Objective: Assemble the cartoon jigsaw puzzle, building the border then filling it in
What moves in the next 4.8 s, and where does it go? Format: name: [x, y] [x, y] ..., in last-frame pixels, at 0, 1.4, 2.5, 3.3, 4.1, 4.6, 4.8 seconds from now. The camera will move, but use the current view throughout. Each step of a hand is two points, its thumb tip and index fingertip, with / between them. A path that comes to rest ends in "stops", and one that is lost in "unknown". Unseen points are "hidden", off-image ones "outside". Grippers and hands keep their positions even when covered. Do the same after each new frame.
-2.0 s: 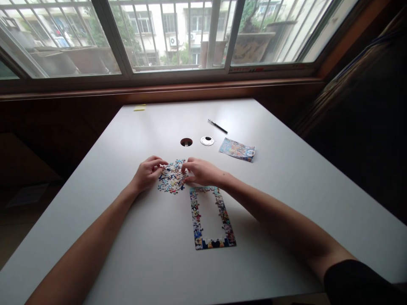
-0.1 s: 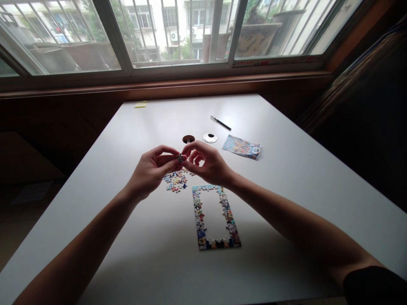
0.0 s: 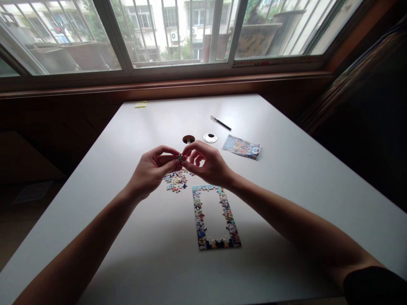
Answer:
light blue patterned jigsaw piece: [181, 158] [189, 170] [200, 168] stops
red and pink jigsaw piece: hidden hidden hidden [186, 169] [204, 171] stops
left hand: [183, 161]/[179, 155] [178, 181]/[176, 180] [177, 190]/[176, 194] [188, 173]/[184, 167] [181, 180]/[186, 179] stops
right hand: [183, 164]/[185, 157] [189, 171]/[191, 171] [204, 161]/[206, 161] [188, 171]/[190, 174] [204, 169]/[208, 170] [203, 162]/[199, 164] [201, 161]/[197, 164]

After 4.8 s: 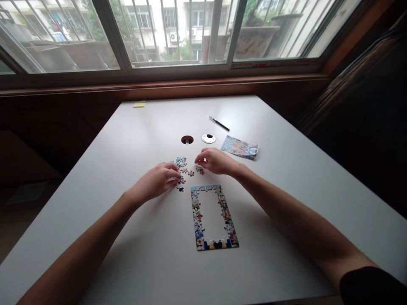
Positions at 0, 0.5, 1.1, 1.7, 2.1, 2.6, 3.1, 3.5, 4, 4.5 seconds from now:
light blue patterned jigsaw piece: [198, 169] [199, 169] [195, 163] [193, 163] [190, 167] [187, 166] [187, 168] hidden hidden hidden
left hand: [180, 181]/[185, 181] [180, 181]/[184, 180] [180, 181]/[185, 180] [180, 181]/[183, 181] [188, 175]/[190, 163] [189, 174]/[183, 166] [189, 173]/[181, 168] [193, 194]/[195, 197] [195, 198]/[198, 199] [194, 197]/[197, 199]
right hand: [199, 162]/[195, 164] [199, 169]/[199, 169] [195, 165]/[196, 163] [192, 162]/[189, 160] [189, 168]/[191, 163] [188, 170]/[190, 165] [191, 169]/[191, 171] [210, 189]/[209, 191] stops

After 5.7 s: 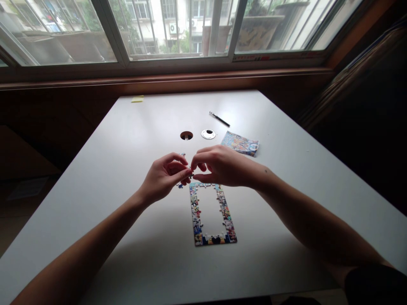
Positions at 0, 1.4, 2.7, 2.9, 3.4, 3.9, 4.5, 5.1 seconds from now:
light blue patterned jigsaw piece: [192, 175] hidden hidden hidden hidden [199, 189] stops
dark blue and white jigsaw piece: hidden hidden hidden hidden hidden [179, 177] [186, 162] [190, 159]
left hand: [193, 172]/[187, 167] [193, 193]/[194, 194] [192, 192]/[194, 194] [192, 192]/[197, 191] [193, 195]/[200, 191] [176, 181]/[180, 181] [187, 166]/[184, 163] [186, 166]/[188, 162]
right hand: [196, 176]/[197, 175] [205, 188]/[207, 188] [203, 184]/[207, 186] [202, 186]/[205, 186] [201, 188]/[205, 185] [208, 162]/[204, 163] [187, 166]/[188, 170] [193, 163]/[195, 164]

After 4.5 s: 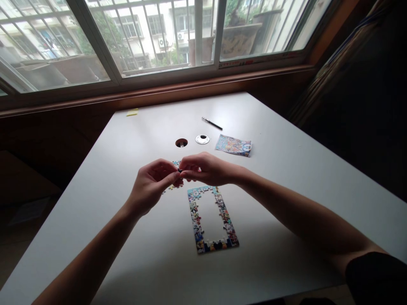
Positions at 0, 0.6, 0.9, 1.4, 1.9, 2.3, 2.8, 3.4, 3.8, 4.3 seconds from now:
dark blue and white jigsaw piece: [179, 170] [184, 167] [200, 170] [198, 174] hidden hidden hidden [198, 176] stops
dark multicolored jigsaw piece: hidden hidden hidden [178, 182] [181, 173] [179, 171] [180, 172] [195, 169] [204, 171] [204, 172]
left hand: [181, 174]/[178, 172] [180, 175]/[181, 170] [180, 187]/[186, 185] [181, 187]/[184, 189] [182, 178]/[183, 173] [181, 175]/[179, 170] [180, 176]/[178, 173] [178, 181]/[183, 179] [176, 187]/[179, 193] [174, 186]/[176, 192]
right hand: [180, 175]/[182, 178] [186, 171]/[189, 172] [200, 174]/[202, 174] [199, 174]/[200, 173] [182, 176]/[184, 176] [180, 173]/[185, 172] [183, 175]/[183, 171] [199, 166]/[193, 169] [207, 169]/[203, 171] [205, 171]/[204, 169]

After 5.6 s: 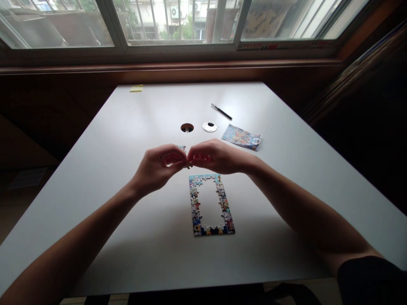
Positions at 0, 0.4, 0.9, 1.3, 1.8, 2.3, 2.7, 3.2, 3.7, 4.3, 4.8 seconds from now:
yellow-green jigsaw piece: [188, 162] [188, 159] [190, 156] [199, 167] stops
blue speckled jigsaw piece: hidden hidden hidden hidden [164, 174] [164, 174] [164, 174] [182, 166] [187, 163] [190, 159] [203, 161]
left hand: [190, 164]/[190, 161] [189, 160]/[187, 157] [184, 154]/[184, 153] [179, 154]/[182, 153] [176, 154]/[180, 152] [168, 155]/[172, 155] [164, 175]/[162, 177] [181, 168]/[181, 166] [187, 162]/[185, 159] [176, 150]/[175, 147] [173, 149]/[173, 147]
right hand: [194, 163]/[192, 165] [194, 161]/[191, 161] [195, 154]/[195, 156] [204, 164]/[204, 166] [205, 157]/[204, 157] [206, 163]/[206, 163] [206, 161]/[206, 161] [193, 165]/[193, 165] [192, 163]/[191, 166] [195, 159]/[195, 161] [206, 161]/[207, 163]

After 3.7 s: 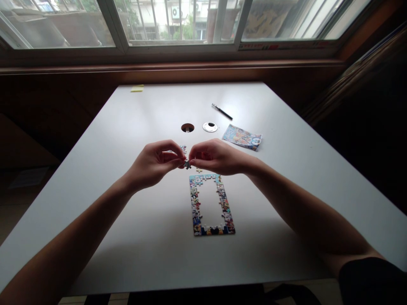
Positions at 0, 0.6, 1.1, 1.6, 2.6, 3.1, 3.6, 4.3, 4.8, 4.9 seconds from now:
blue speckled jigsaw piece: [188, 164] [190, 159] [204, 161] [209, 167] stops
black and cream jigsaw piece: hidden hidden hidden hidden hidden [170, 160] [187, 157] [180, 176] [184, 174] [183, 174]
left hand: [187, 162]/[186, 159] [176, 150]/[176, 147] [173, 149]/[173, 147] [173, 149]/[173, 147] [170, 157]/[174, 154] [170, 161]/[172, 163] [185, 159]/[186, 155] [178, 173]/[181, 177] [178, 171]/[184, 173] [176, 164]/[183, 162]
right hand: [193, 163]/[191, 166] [196, 159]/[195, 161] [206, 161]/[207, 163] [213, 164]/[214, 166] [208, 154]/[206, 153] [208, 154]/[206, 154] [191, 163]/[191, 163] [205, 150]/[201, 151] [200, 149]/[199, 152] [200, 151]/[200, 153]

